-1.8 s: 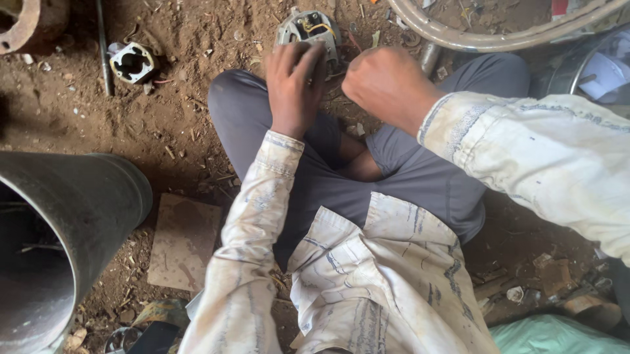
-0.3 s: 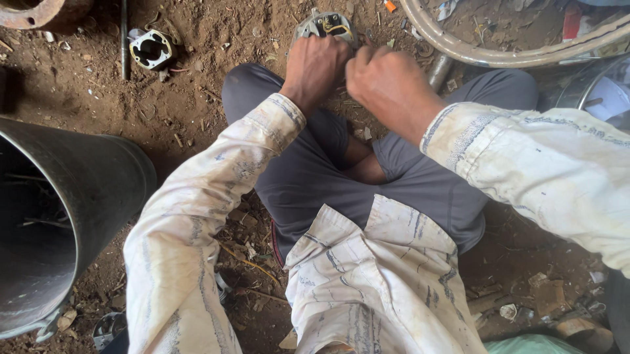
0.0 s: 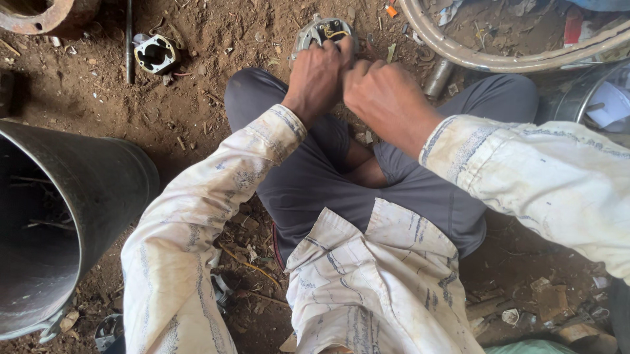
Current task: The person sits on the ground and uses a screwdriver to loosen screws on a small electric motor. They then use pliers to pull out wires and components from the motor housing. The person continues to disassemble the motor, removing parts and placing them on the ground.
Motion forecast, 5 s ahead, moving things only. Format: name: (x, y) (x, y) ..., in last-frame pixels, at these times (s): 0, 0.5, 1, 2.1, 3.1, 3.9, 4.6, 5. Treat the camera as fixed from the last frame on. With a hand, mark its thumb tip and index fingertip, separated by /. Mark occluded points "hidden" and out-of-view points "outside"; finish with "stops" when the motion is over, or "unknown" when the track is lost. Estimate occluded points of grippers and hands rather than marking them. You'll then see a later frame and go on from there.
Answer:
small grey electric motor with wires: (325, 37) (315, 46) (310, 49) (305, 42) (306, 49) (312, 39) (316, 51) (317, 53)
screwdriver with dark green handle: hidden hidden hidden hidden hidden hidden (408, 97) (404, 130)
left hand: (340, 65)/(336, 53) (332, 74)/(328, 55) (334, 67)/(322, 77) (332, 72)/(318, 55) (357, 59)/(341, 55) (395, 6)/outside (342, 86)/(344, 71) (346, 80)/(341, 65)
right hand: (371, 89)/(374, 83) (367, 88)/(363, 77) (374, 86)/(369, 79) (364, 84)/(379, 73) (383, 100)/(380, 80) (357, 105)/(356, 106) (412, 110)/(416, 111) (401, 135)/(408, 130)

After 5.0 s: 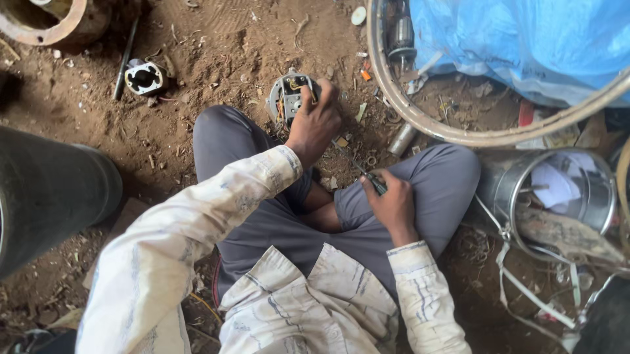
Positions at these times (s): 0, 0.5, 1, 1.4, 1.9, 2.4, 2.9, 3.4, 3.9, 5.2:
screwdriver with dark green handle: (366, 174) (354, 173) (354, 173) (353, 173) (353, 174) (351, 173) (354, 176) (353, 174) (354, 174) (385, 150)
left hand: (320, 123)/(317, 111) (320, 127)/(317, 114) (322, 128)/(317, 116) (323, 129)/(317, 116) (324, 128)/(318, 114) (329, 132)/(325, 118) (328, 125)/(328, 107) (329, 130)/(331, 113) (334, 132)/(336, 120) (300, 137)/(266, 96)
right hand: (362, 178)/(371, 174) (358, 181)/(366, 178) (358, 181)/(367, 180) (358, 182)/(367, 180) (358, 181)/(367, 180) (357, 182)/(367, 182) (357, 183)/(368, 181) (358, 183)/(369, 181) (359, 184)/(370, 182) (380, 164)/(394, 161)

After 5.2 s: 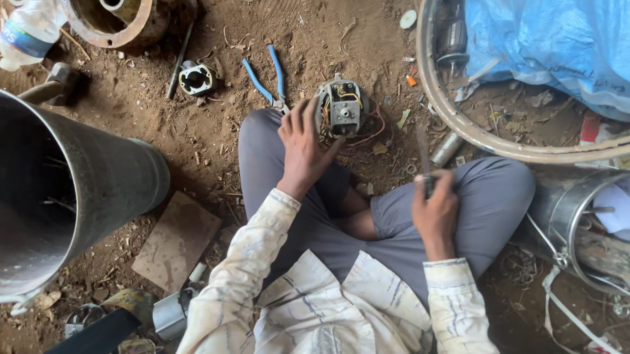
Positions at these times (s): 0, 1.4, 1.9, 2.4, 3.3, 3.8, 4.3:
small grey electric motor with wires: (342, 106) (323, 106) (327, 108) (324, 107) (389, 74) (404, 79) (396, 73)
screwdriver with dark green handle: (425, 162) (438, 169) (426, 179) (429, 165) hidden hidden hidden
left hand: (340, 142)/(313, 100) (303, 102)/(289, 92) (309, 123)/(287, 91) (316, 116)/(295, 100) (400, 87)/(363, 60) (416, 89)/(377, 65) (403, 84)/(377, 48)
right hand: (419, 176)/(433, 173) (433, 181)/(432, 184) (450, 186)/(429, 180) (427, 184)/(418, 181) (551, 249)/(519, 253) (579, 275)/(540, 260) (615, 301)/(594, 288)

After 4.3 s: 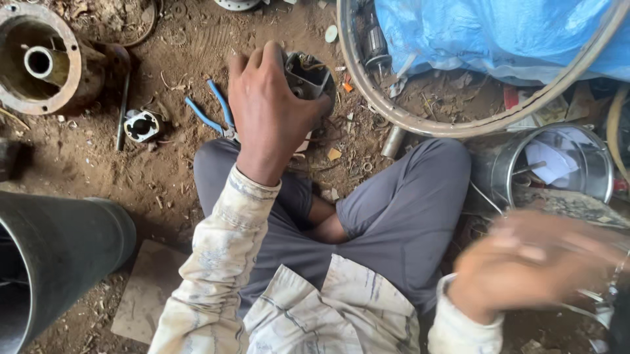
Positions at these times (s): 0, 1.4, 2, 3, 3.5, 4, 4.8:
small grey electric motor with wires: (308, 81) (308, 53) (313, 72) (312, 74) (286, 103) (269, 141) (255, 142)
screwdriver with dark green handle: hidden hidden (350, 152) (365, 140) (370, 135) hidden hidden
blue-handled pliers: (216, 112) (216, 112) (216, 112) (216, 112) (216, 112) (216, 112) (241, 73)
left hand: (319, 89)/(285, 61) (339, 61)/(287, 39) (335, 71)/(290, 49) (334, 73)/(298, 47) (300, 105)/(261, 80) (281, 160)/(252, 149) (260, 162)/(236, 145)
right hand: (541, 239)/(522, 232) (435, 204)/(426, 195) (358, 174)/(346, 185) (426, 213)/(412, 212) (358, 169)/(353, 178) (252, 72)/(240, 62) (261, 89)/(266, 82)

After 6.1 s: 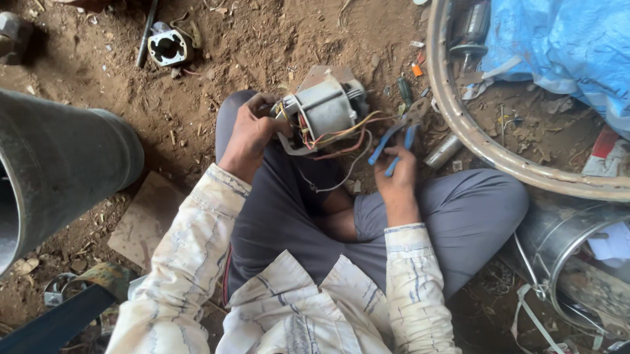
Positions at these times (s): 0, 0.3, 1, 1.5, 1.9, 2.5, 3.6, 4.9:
small grey electric motor with wires: (320, 112) (332, 121) (334, 99) (351, 100) (350, 105) (337, 90) (367, 98) (403, 40)
blue-handled pliers: (399, 138) (396, 150) (390, 156) (367, 146) (362, 150) (363, 140) (404, 167) outside
left hand: (288, 130)/(285, 102) (288, 146)/(290, 108) (325, 76)/(306, 64) (361, 81)/(336, 45) (357, 100)/(328, 48) (350, 82)/(307, 70) (391, 107)/(348, 88) (440, 40)/outside
right hand: (390, 150)/(391, 131) (390, 151)/(395, 142) (382, 157)/(376, 155) (353, 159)/(348, 174) (350, 157)/(348, 161) (351, 153)/(352, 154) (390, 179)/(383, 178) (444, 221)/(435, 213)

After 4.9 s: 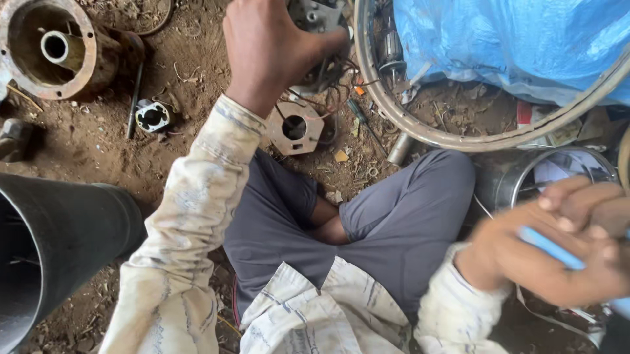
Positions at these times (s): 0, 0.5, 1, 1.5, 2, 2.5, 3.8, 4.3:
small grey electric motor with wires: (315, 37) (310, 33) (314, 38) (314, 120) (309, 120) (291, 117) (289, 125) (288, 120)
blue-handled pliers: (561, 254) (543, 240) (412, 164) (389, 155) (350, 156) (343, 161) stops
left hand: (340, 32)/outside (333, 17)/outside (339, 42)/(309, 10) (294, 142)/(326, 115) (280, 132)/(295, 122) (255, 126)/(266, 116) (300, 109)/(278, 94) (279, 96)/(258, 79)
right hand: (411, 183)/(403, 180) (412, 183)/(415, 176) (388, 177)/(389, 182) (371, 176)/(373, 182) (343, 179)/(353, 183) (338, 181)/(349, 182) (332, 184)/(349, 188) (336, 182)/(353, 186)

